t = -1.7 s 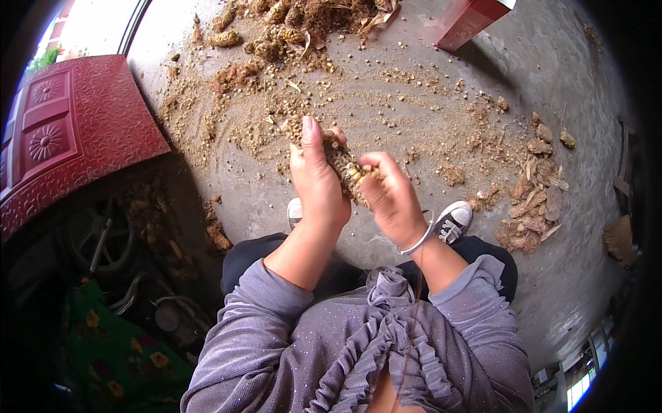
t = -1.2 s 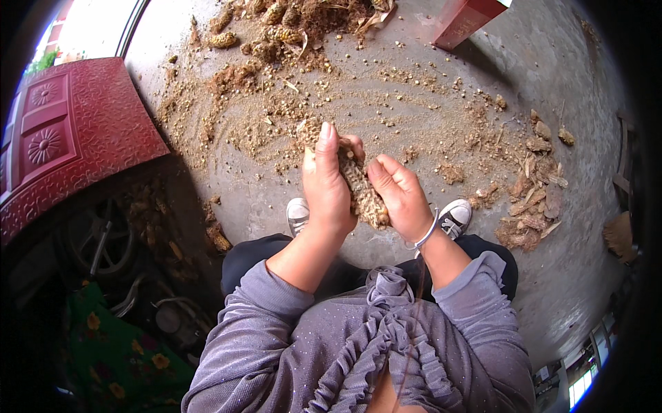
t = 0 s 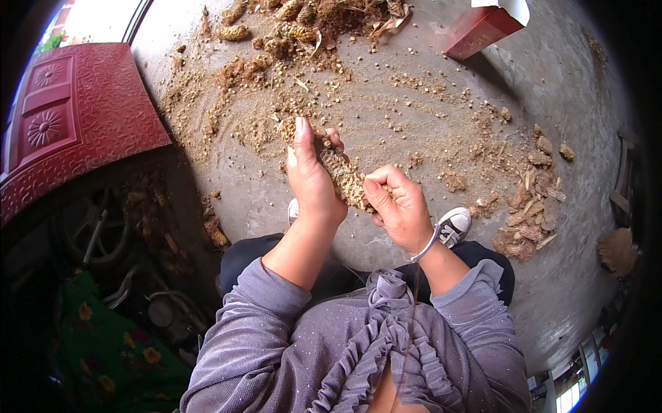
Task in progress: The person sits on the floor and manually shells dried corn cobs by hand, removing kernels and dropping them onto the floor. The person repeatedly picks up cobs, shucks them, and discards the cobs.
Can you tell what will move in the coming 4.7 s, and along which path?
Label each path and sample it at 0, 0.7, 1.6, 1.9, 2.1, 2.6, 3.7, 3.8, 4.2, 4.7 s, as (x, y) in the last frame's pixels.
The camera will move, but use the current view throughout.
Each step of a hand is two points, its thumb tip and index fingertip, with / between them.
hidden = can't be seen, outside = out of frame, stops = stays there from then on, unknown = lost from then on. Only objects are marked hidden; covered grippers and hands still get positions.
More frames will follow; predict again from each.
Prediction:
long pale corn cob: (339, 173) (336, 178) (340, 145) (391, 141) (464, 143) (422, 174) (470, 154) (469, 154) (461, 153) (463, 165)
handful of corn kernels: (449, 167) (513, 124) hidden hidden hidden hidden hidden hidden hidden hidden
left hand: (292, 124)/(316, 132) (301, 127)/(327, 138) (298, 114)/(325, 105) (423, 168)/(389, 116) (421, 183)/(444, 168) (416, 137)/(409, 136) (457, 190)/(445, 165) (459, 189)/(445, 167) (437, 155)/(439, 158) (413, 123)/(427, 122)
right hand: (366, 186)/(368, 193) (532, 112)/(523, 97) unknown

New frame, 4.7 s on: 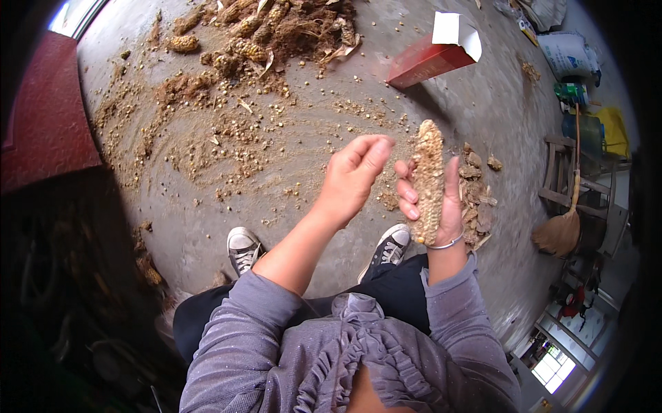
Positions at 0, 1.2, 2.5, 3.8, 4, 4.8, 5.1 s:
long pale corn cob: (427, 182) (398, 167) (435, 170) (432, 166) (427, 164) (504, 209) (467, 203)
left hand: (385, 145)/(391, 145) (379, 145)/(378, 157) (414, 189)/(402, 193) (416, 181)/(408, 171) (416, 187)/(408, 177) (361, 165)/(363, 164) (375, 104)/(378, 110)
right hand: (457, 156)/(410, 157) (420, 165)/(392, 163) (451, 163)/(436, 161) (444, 162)/(432, 157) (446, 161)/(429, 153) (506, 205)/(504, 208) (462, 172)/(468, 168)

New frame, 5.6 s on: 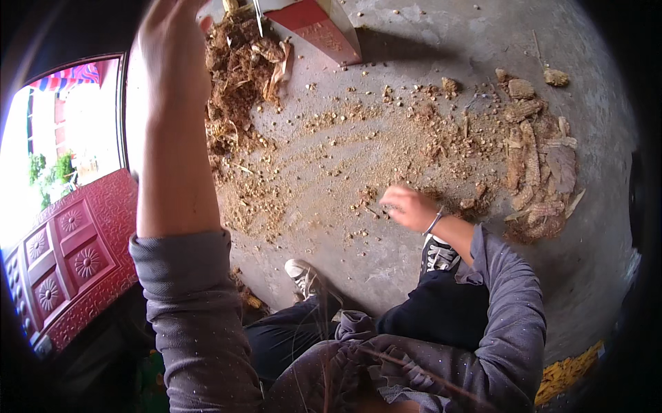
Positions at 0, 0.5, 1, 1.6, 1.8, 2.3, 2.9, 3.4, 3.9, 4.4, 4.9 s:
short yellow corn cob: (221, 132) (221, 132) (221, 132) (221, 132) (221, 132) (221, 132) (221, 132) (221, 132) (233, 140) (220, 207) (281, 280)
dry corn husk: hidden hidden hidden hidden hidden hidden hidden hidden (248, 131) (249, 140) (252, 151)
left hand: outside (364, 265)/(366, 261) (343, 205)/(340, 201) (331, 200)/(329, 200) (312, 188)/(310, 186) (378, 172)/(364, 146) (267, 153)/(263, 146) (290, 139)/(278, 125) (238, 154)/(226, 147) (230, 229)/(212, 202) (300, 306)/(272, 264)
right hand: (393, 210)/(386, 206) (430, 164)/(424, 162) (403, 216)/(401, 211) (403, 181)/(399, 169) (404, 177)/(401, 169) (420, 152)/(419, 145) (417, 143)/(411, 129) (346, 148)/(341, 165) (353, 181)/(349, 185) (281, 271)/(282, 259) (281, 253)/(282, 257)

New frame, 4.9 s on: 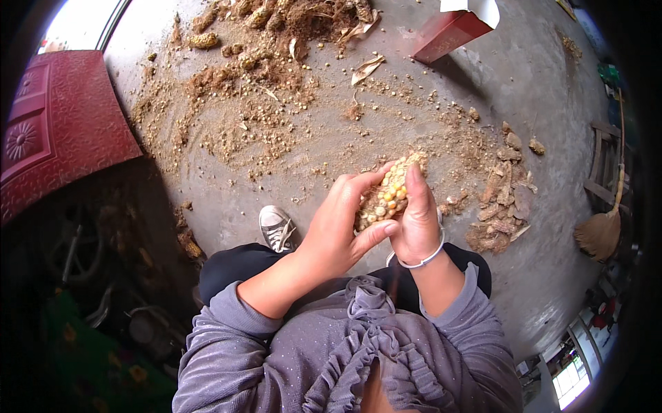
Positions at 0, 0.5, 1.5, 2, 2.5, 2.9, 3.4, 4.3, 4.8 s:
short yellow corn cob: (389, 193) (388, 191) (389, 203) (383, 206) (374, 197) (380, 206) (382, 206) (389, 210) (376, 224)
left hand: (393, 226)/(377, 175) (366, 192)/(371, 195) (377, 192)/(374, 191) (381, 193)/(376, 190) (386, 186)/(377, 174) (365, 177)/(372, 170) (385, 195)/(377, 174) (328, 152)/(340, 167) (361, 153)/(382, 159)
right hand: (414, 163)/(386, 172) (391, 168)/(379, 177) (405, 179)/(375, 168) (402, 170)/(364, 175) (391, 169)/(362, 164) (398, 166)/(362, 170) (388, 170)/(369, 168) (421, 149)/(405, 177) (398, 187)/(385, 203)

